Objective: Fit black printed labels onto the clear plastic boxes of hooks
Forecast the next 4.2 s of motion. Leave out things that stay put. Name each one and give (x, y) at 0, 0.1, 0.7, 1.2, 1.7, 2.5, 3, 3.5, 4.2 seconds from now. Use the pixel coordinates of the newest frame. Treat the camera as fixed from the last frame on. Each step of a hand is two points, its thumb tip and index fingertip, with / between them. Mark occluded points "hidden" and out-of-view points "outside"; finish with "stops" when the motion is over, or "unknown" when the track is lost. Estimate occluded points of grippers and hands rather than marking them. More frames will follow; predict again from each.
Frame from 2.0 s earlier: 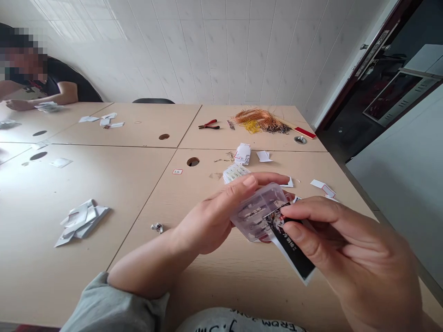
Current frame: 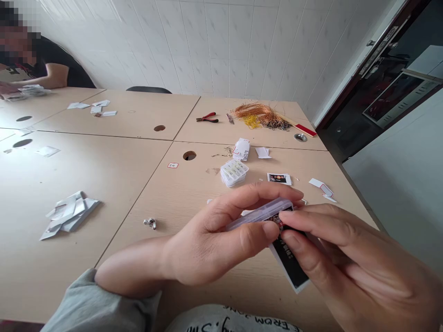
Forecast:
clear plastic box of hooks: (263, 212) (263, 212) (262, 215) (263, 213) (263, 213) (262, 208) (257, 218) (258, 235) (248, 239)
black printed label: (288, 251) (288, 251) (288, 250) (288, 251) (287, 249) (286, 246) (284, 223) (284, 229) (281, 233)
white label backing paper: hidden hidden hidden hidden hidden hidden (301, 247) (307, 257) (278, 263)
left hand: (293, 224)/(307, 202) (292, 229)/(308, 202) (293, 233)/(305, 205) (291, 227)/(310, 203) (292, 224)/(309, 203) (284, 219)/(308, 199) (269, 194)/(295, 183) (265, 206)/(291, 185) (251, 190)/(293, 184)
right hand: (290, 228)/(278, 221) (289, 229)/(277, 223) (291, 230)/(278, 222) (288, 228)/(276, 220) (287, 228)/(276, 219) (288, 224)/(279, 216) (314, 235)/(304, 202) (304, 234)/(303, 225) (301, 241)/(296, 230)

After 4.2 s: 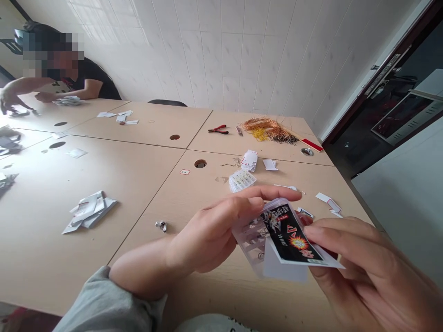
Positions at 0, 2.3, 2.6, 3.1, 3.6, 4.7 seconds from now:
black printed label: (290, 236) (285, 270) (291, 276) (290, 276) (294, 280) (293, 280)
white label backing paper: (287, 265) hidden (312, 330) (315, 331) hidden hidden
left hand: (265, 197)/(302, 194) (288, 235)/(308, 229) (289, 259)/(317, 231) (291, 248)/(320, 236) (295, 257)/(324, 234) (292, 250)/(323, 234)

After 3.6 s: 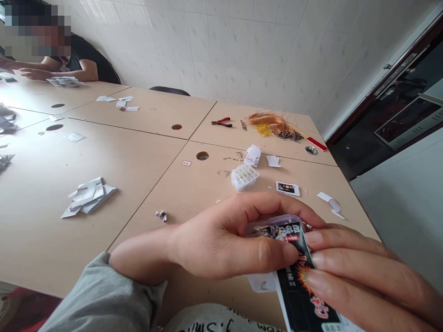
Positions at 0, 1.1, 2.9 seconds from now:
right hand: (329, 290)/(300, 287) (322, 321)/(300, 283) (317, 317)/(301, 287)

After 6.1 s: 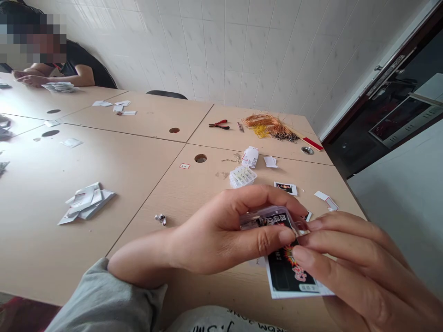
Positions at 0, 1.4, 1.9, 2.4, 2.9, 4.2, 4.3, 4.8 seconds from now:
clear plastic box of hooks: (267, 227) hidden hidden hidden hidden (177, 187) (176, 183) (175, 180)
black printed label: (288, 255) hidden hidden hidden hidden (177, 182) (177, 179) (176, 174)
white label backing paper: hidden (306, 270) (307, 268) (315, 268) (296, 262) (299, 226) (299, 208) (297, 178)
left hand: (301, 238)/(314, 224) (278, 211)/(282, 190) (277, 205)/(279, 189) (269, 188)/(265, 171) (275, 199)/(276, 181) (186, 191)/(179, 168) (185, 187)/(177, 165) (244, 183)/(242, 155)
right hand: (318, 257)/(297, 264) (307, 251)/(299, 250) (303, 249)/(290, 241) (316, 245)/(288, 228) (294, 239)/(265, 218) (307, 207)/(294, 196) (309, 194)/(298, 184) (293, 175)/(295, 171)

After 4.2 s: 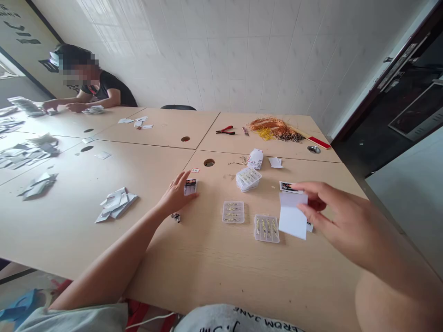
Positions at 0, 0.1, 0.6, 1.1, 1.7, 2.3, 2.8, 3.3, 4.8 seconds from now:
white label backing paper: (293, 214) (298, 201) (302, 176) (276, 161) (270, 153) stops
left hand: (198, 192)/(191, 172) (197, 188)/(189, 169) (249, 182)/(246, 157) (248, 179)/(248, 156) (291, 202)/(304, 192) (294, 210)/(303, 197) (295, 217)/(297, 206) (294, 218)/(292, 207) (295, 229)/(303, 213)
right hand: (305, 200)/(293, 191) (309, 189)/(299, 180) (298, 173)/(301, 170) (271, 154)/(273, 150) (306, 251)/(283, 248) unknown

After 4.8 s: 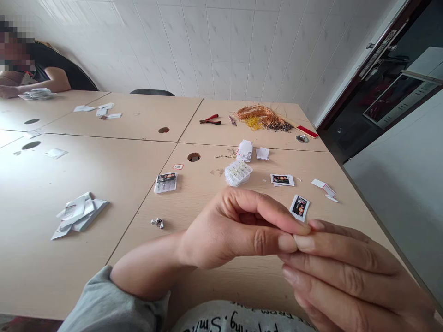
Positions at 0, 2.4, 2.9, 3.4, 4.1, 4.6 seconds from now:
left hand: (304, 248)/(319, 234) (304, 248)/(296, 243) (301, 246)/(294, 245) (300, 243)/(292, 243) (305, 242)/(318, 233) (308, 246)/(328, 233)
right hand: (294, 282)/(276, 281) (294, 268)/(276, 273) (287, 268)/(271, 277) unknown

